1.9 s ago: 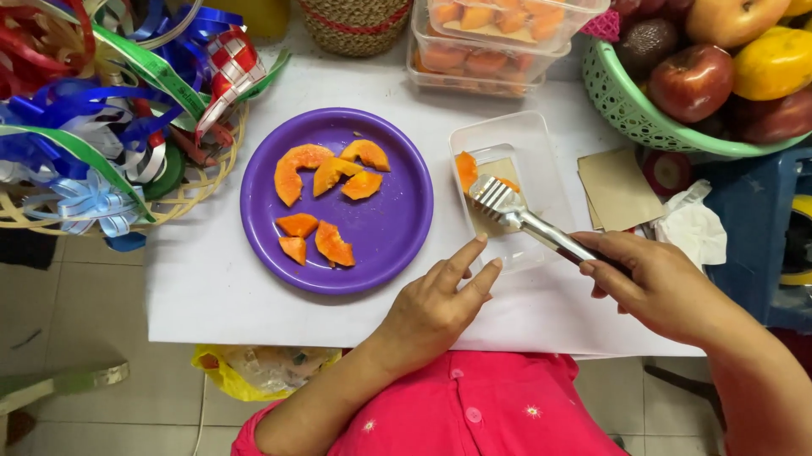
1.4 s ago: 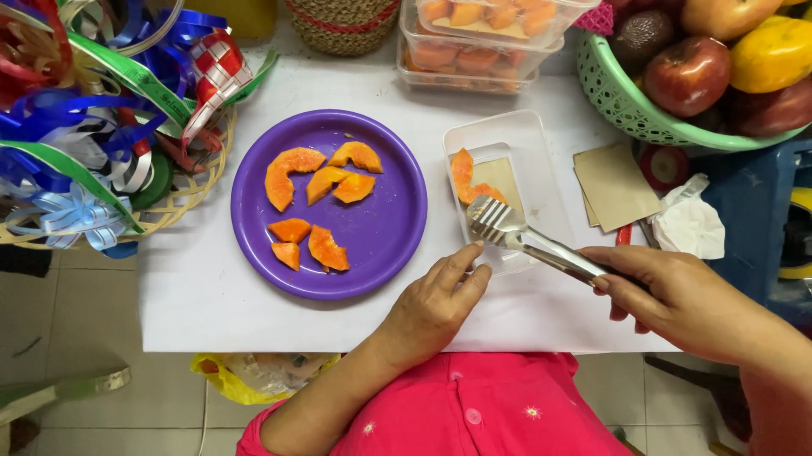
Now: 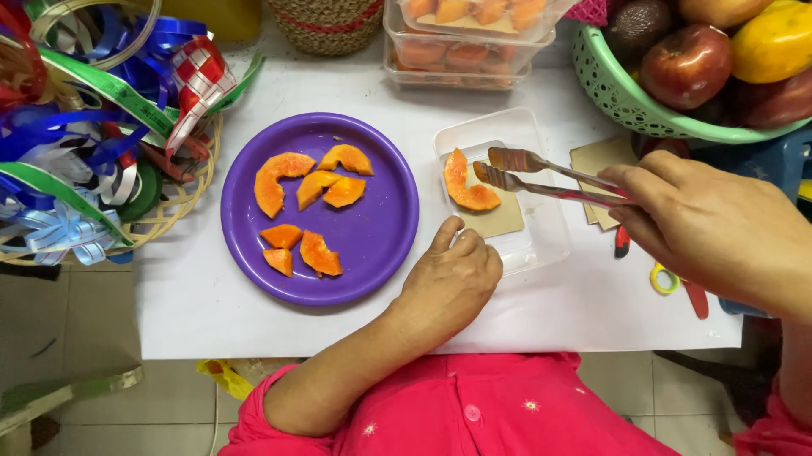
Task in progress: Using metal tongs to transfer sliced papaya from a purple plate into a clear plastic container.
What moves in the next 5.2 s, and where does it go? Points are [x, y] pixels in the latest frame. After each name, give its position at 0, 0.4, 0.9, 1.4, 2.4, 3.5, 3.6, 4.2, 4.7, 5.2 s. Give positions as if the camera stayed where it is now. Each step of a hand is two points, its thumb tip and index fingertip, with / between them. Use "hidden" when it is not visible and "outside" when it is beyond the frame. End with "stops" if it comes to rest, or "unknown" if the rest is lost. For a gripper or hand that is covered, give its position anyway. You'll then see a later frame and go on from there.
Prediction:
metal tongs: [571, 184] [557, 186] [557, 198] [540, 171] [392, 134] [390, 140] [391, 142] [382, 135] [381, 131] [363, 188]
purple plate: [320, 208] [320, 208] [320, 208] [320, 208] [337, 212] [345, 216] stops
left hand: [469, 264]/[478, 271] [470, 268]/[475, 277] [470, 267]/[475, 276] [486, 275]/[504, 267] [242, 238]/[229, 199] [251, 231]/[239, 202] [250, 231]/[240, 202] [250, 229]/[239, 202] [251, 231]/[240, 203] [252, 241]/[243, 217]
right hand: [612, 218]/[608, 185] [605, 224]/[609, 207] [606, 230]/[606, 202] [616, 205]/[579, 163] [432, 129]/[438, 123] [433, 126]/[435, 133] [436, 125]/[438, 135] [423, 125]/[432, 117] [428, 120]/[435, 121] [391, 173]/[412, 170]

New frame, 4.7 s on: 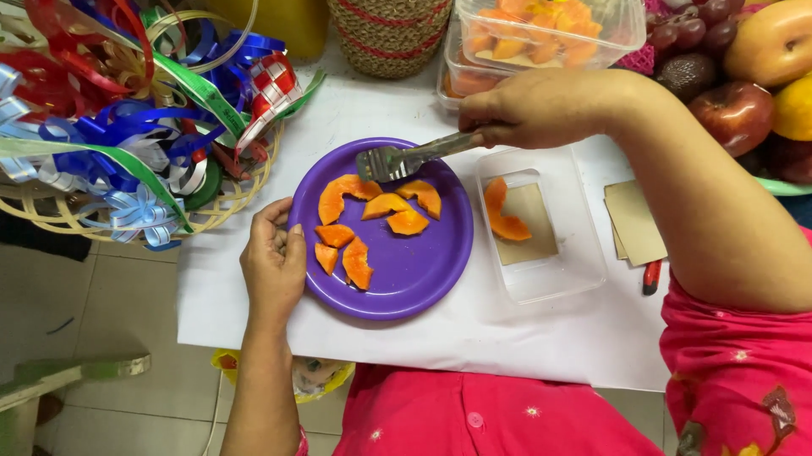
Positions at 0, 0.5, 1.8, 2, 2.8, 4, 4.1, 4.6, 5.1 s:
metal tongs: [431, 149] [411, 200] [410, 211] [405, 214] [605, 210] [629, 249] [632, 250] [622, 254] [611, 262]
large curved papaya slice: [339, 189] [339, 189] [337, 208] [337, 206] [517, 198] [542, 260] [540, 255] [530, 260] [525, 260]
left hand: [296, 230]/[288, 203] [294, 240]/[290, 216] [303, 260]/[298, 228] [303, 259]/[298, 229] [308, 253]/[299, 224] [490, 309]/[503, 294] [488, 308]/[501, 293] stops
right hand: [478, 143]/[482, 144] [442, 188]/[458, 187] [454, 219]/[452, 214] [446, 229]/[437, 211] [673, 238]/[655, 211] [698, 262]/[675, 239] [704, 266]/[679, 248] [689, 270]/[663, 258] [673, 273]/[645, 270]

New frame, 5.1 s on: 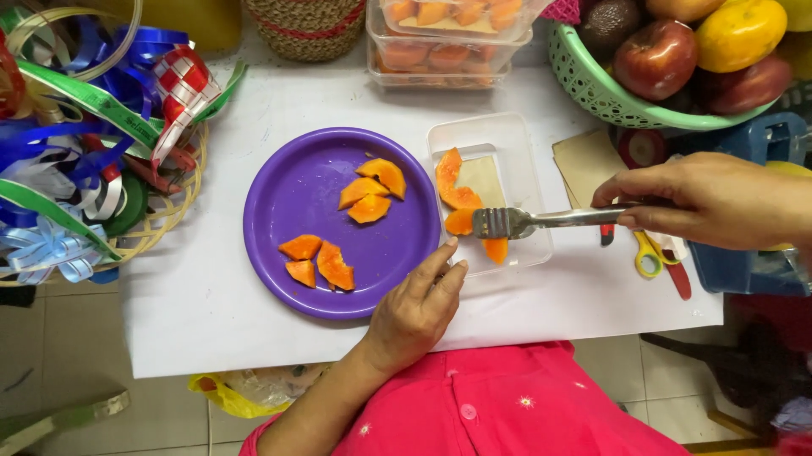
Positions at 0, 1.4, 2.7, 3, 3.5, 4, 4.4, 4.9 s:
metal tongs: [568, 218] [579, 257] [554, 217] [556, 214] [564, 206] [566, 167] [534, 165] [480, 204]
large curved papaya slice: [482, 229] [496, 209] [511, 212] stops
left hand: [453, 277]/[460, 265] [469, 279]/[476, 275] [463, 274]/[474, 274] [462, 273]/[473, 274] [462, 275]/[474, 272] [467, 273]/[475, 271] [452, 302]/[459, 293] [259, 271]/[225, 236]
right hand: [626, 220]/[601, 221] [627, 298]/[622, 271] [634, 203]/[588, 193] [635, 199]/[592, 193] [634, 203]/[591, 174] [640, 171]/[607, 137] [597, 183]/[564, 149] [548, 221]/[520, 201]

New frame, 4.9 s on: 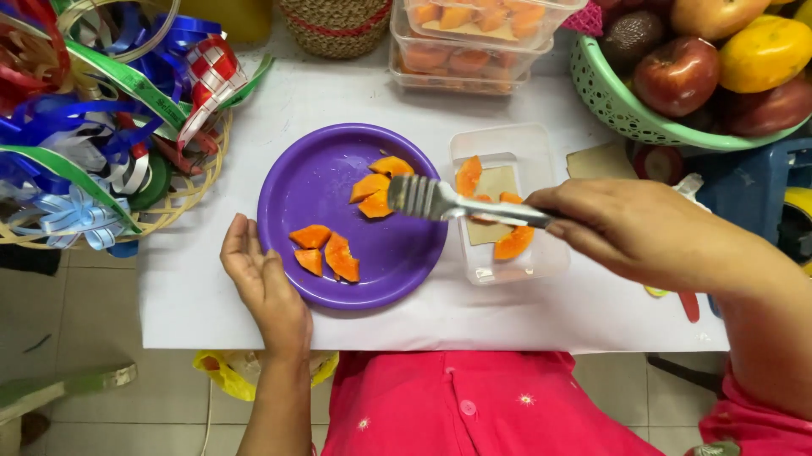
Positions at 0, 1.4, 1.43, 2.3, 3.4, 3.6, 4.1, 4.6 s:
metal tongs: [488, 210] [404, 263] [404, 263] [572, 194] [548, 191] [550, 196] [549, 204] [550, 205]
short papaya slice: [340, 257] [336, 265] [335, 265] [487, 182] [512, 170] [514, 173] [511, 176] [505, 179]
left hand: [269, 258]/[239, 222] [278, 256]/[231, 211] [278, 256]/[233, 211] [277, 250]/[253, 212] stops
right hand: [554, 232]/[528, 211] [443, 272]/[449, 268] [444, 272]/[446, 266] [640, 224]/[616, 201] [597, 219]/[591, 234] [600, 223]/[597, 232] [610, 234]/[596, 244] [619, 239]/[596, 233]

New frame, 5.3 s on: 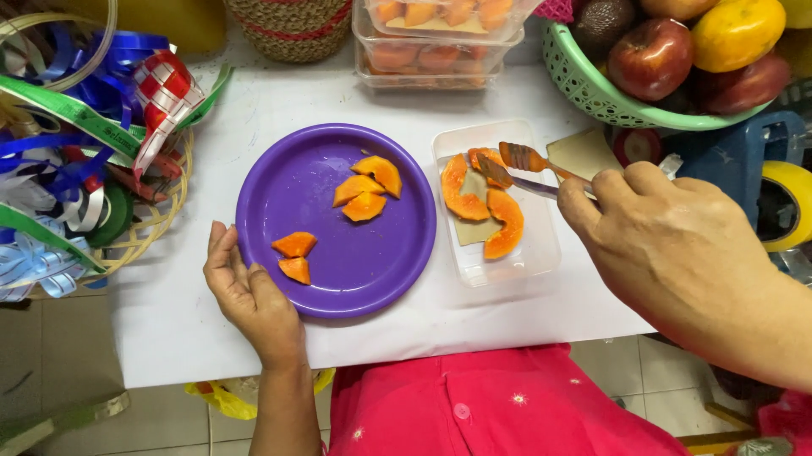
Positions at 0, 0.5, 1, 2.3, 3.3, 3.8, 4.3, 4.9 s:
metal tongs: [548, 179] [547, 186] [540, 188] [546, 196] [528, 192] [539, 183] [541, 190] [557, 172]
left hand: [255, 276]/[231, 235] [254, 274]/[232, 233] [255, 273]/[235, 235] [447, 312]/[424, 284] [458, 281]/[462, 279] stops
right hand: [620, 207]/[587, 193] [619, 206]/[592, 206] [605, 212]/[583, 207] [616, 216]/[603, 201] [563, 215]/[569, 205] [606, 193]/[603, 195] [617, 188]/[605, 187] [640, 182]/[616, 169]

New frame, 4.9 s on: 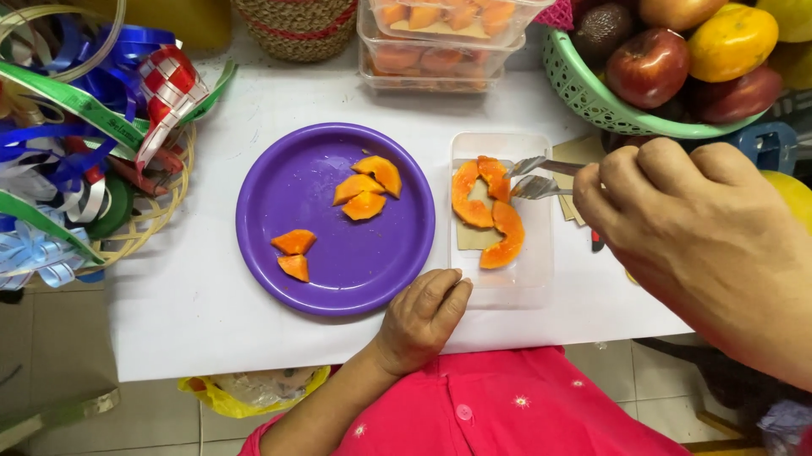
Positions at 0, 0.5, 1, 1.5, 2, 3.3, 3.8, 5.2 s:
metal tongs: [558, 180] [546, 183] [551, 181] [542, 179] [546, 167] [539, 162] [532, 166] [541, 208]
right hand: [639, 192]/[616, 178] [609, 189]/[607, 186] [628, 191]/[612, 186] [614, 177]/[607, 187] [629, 171]/[593, 153] [630, 148]/[591, 149] [609, 161]/[578, 164] [638, 253]/[570, 190]

